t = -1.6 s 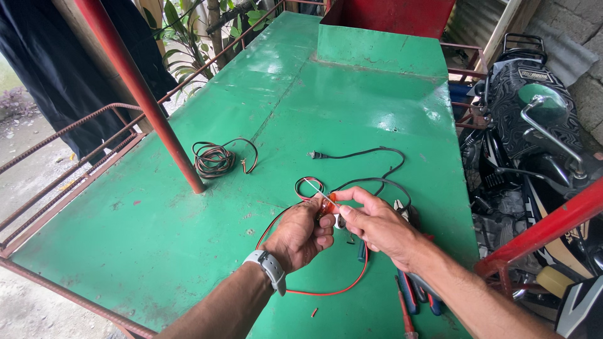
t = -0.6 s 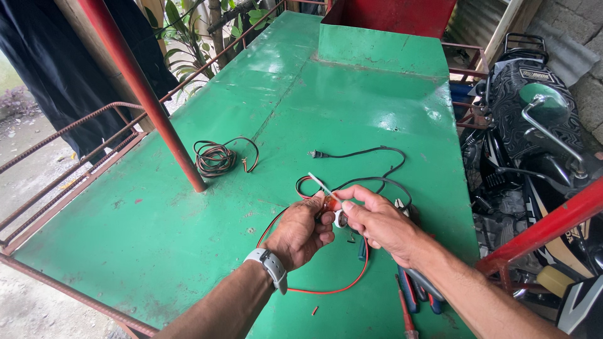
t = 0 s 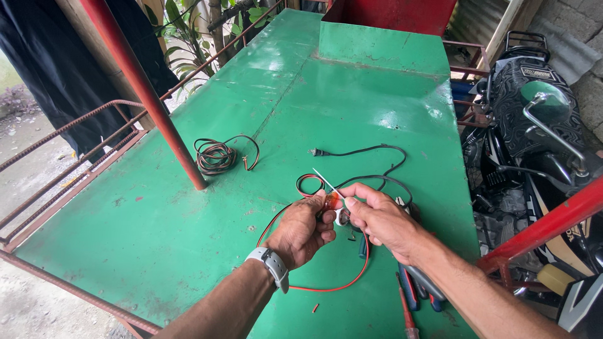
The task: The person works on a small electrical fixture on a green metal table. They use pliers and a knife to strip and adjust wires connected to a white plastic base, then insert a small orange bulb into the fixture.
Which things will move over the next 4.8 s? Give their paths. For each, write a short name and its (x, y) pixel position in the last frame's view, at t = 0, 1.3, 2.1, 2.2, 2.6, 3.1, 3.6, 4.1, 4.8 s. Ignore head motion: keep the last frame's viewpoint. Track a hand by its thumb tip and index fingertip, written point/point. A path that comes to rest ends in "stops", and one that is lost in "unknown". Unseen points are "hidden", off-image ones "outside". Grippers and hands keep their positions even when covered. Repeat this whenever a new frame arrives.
right hand: (346, 201)/(336, 203) (342, 202)/(333, 205) (341, 201)/(330, 201) (341, 207)/(328, 197) (342, 207)/(329, 196) (340, 203)/(327, 194) (341, 206)/(327, 195) (343, 203)/(331, 198) (339, 206)/(325, 197)

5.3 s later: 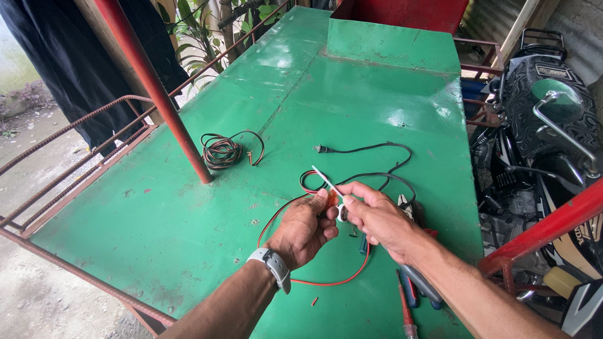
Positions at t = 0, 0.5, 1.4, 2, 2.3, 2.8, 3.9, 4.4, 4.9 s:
knife with gray handle: (341, 196) (340, 198) (341, 198) (339, 198) (340, 196) (341, 195) (341, 195) (348, 193) (373, 196)

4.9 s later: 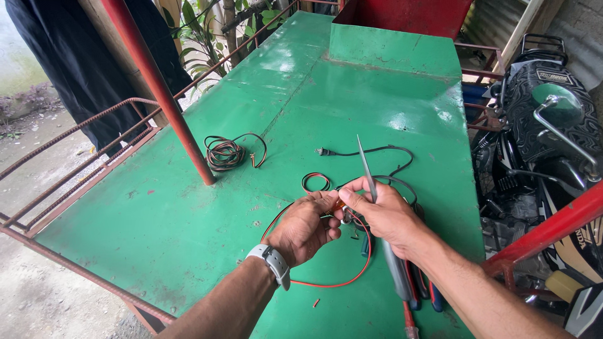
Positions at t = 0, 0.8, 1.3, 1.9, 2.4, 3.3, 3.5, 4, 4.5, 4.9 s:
knife with gray handle: (374, 198) (371, 199) (355, 185) (356, 185) (353, 184) (348, 183) (353, 183) (350, 188) (347, 194) (350, 215)
small orange bulb: (338, 202) (334, 194) (335, 191) (334, 188) (335, 190) hidden hidden hidden (336, 199) (337, 193)
left hand: (335, 191)/(340, 201) (320, 184)/(336, 188) (322, 179)/(334, 187) (324, 177)/(339, 184) (329, 181)/(338, 181) (332, 181)/(340, 182) (333, 181)/(341, 182) (336, 184)/(344, 185) (336, 184)/(340, 188) (321, 178)/(327, 181)
right hand: (343, 191)/(340, 197) (369, 173)/(360, 195) (343, 186)/(356, 199) (344, 188)/(358, 203) (344, 186)/(355, 198) (348, 189)/(354, 196) (350, 189)/(356, 196) (349, 192)/(357, 204) (349, 201)/(356, 218) (348, 218)/(352, 240)

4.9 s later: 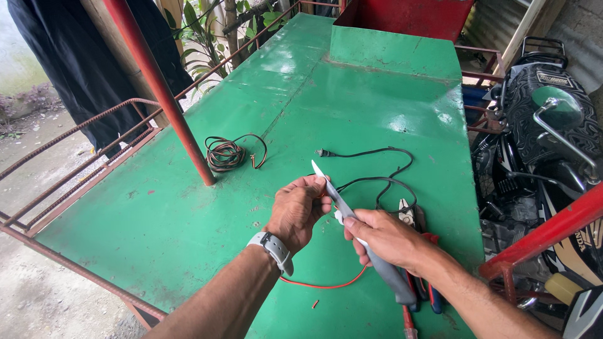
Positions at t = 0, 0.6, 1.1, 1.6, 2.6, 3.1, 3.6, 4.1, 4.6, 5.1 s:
knife with gray handle: (350, 216) (356, 184) stops
left hand: (320, 179)/(327, 182) (331, 185)/(341, 179) (333, 186)/(339, 178) (336, 186)/(343, 178) (336, 185)/(342, 177) (337, 184)/(343, 177) (338, 185)/(343, 177) (337, 185)/(343, 178) stops
right hand: (348, 219)/(352, 241) (346, 190)/(359, 202) (345, 189)/(362, 202) (346, 191)/(359, 204) (347, 190)/(359, 198) (346, 191)/(358, 200) (346, 193)/(360, 201) (346, 192)/(361, 206) (345, 195)/(361, 208) (347, 188)/(358, 200)

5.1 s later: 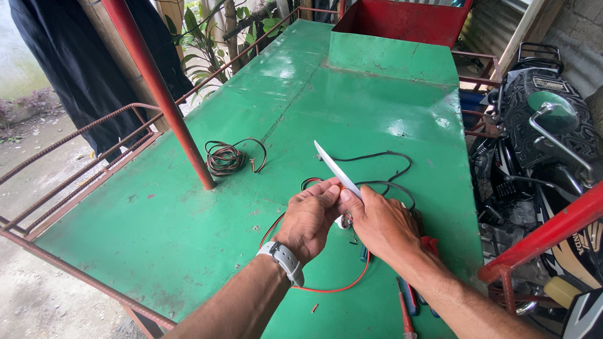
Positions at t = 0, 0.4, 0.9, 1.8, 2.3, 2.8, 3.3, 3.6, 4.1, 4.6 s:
knife with gray handle: (354, 190) (360, 187) (360, 186) (355, 177) (374, 207) (369, 212) (350, 182) (344, 184) (344, 182) (346, 180)
right hand: (347, 192)/(358, 204) (354, 188)/(361, 197) (347, 186)/(363, 201) (360, 170)/(354, 186) (362, 177)/(348, 179) (352, 185)/(341, 178) (351, 182)/(341, 177) (350, 187)/(339, 179) (347, 184)/(337, 178) (348, 183)/(337, 180)

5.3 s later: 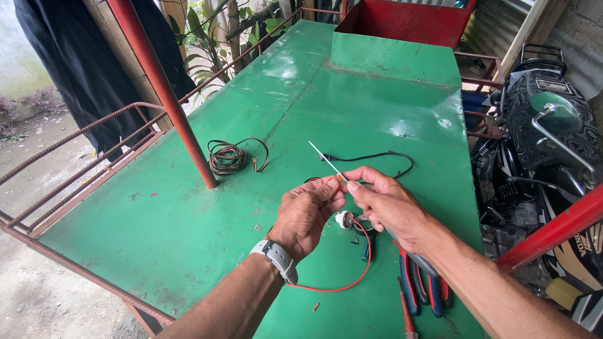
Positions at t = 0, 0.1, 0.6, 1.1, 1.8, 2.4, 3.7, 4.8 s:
left hand: (331, 181)/(338, 181) (330, 178)/(336, 182) (328, 177)/(337, 182) (326, 175)/(335, 181) (326, 177)/(335, 182) (326, 177)/(337, 183) (323, 176)/(336, 184) (318, 175)/(330, 186)

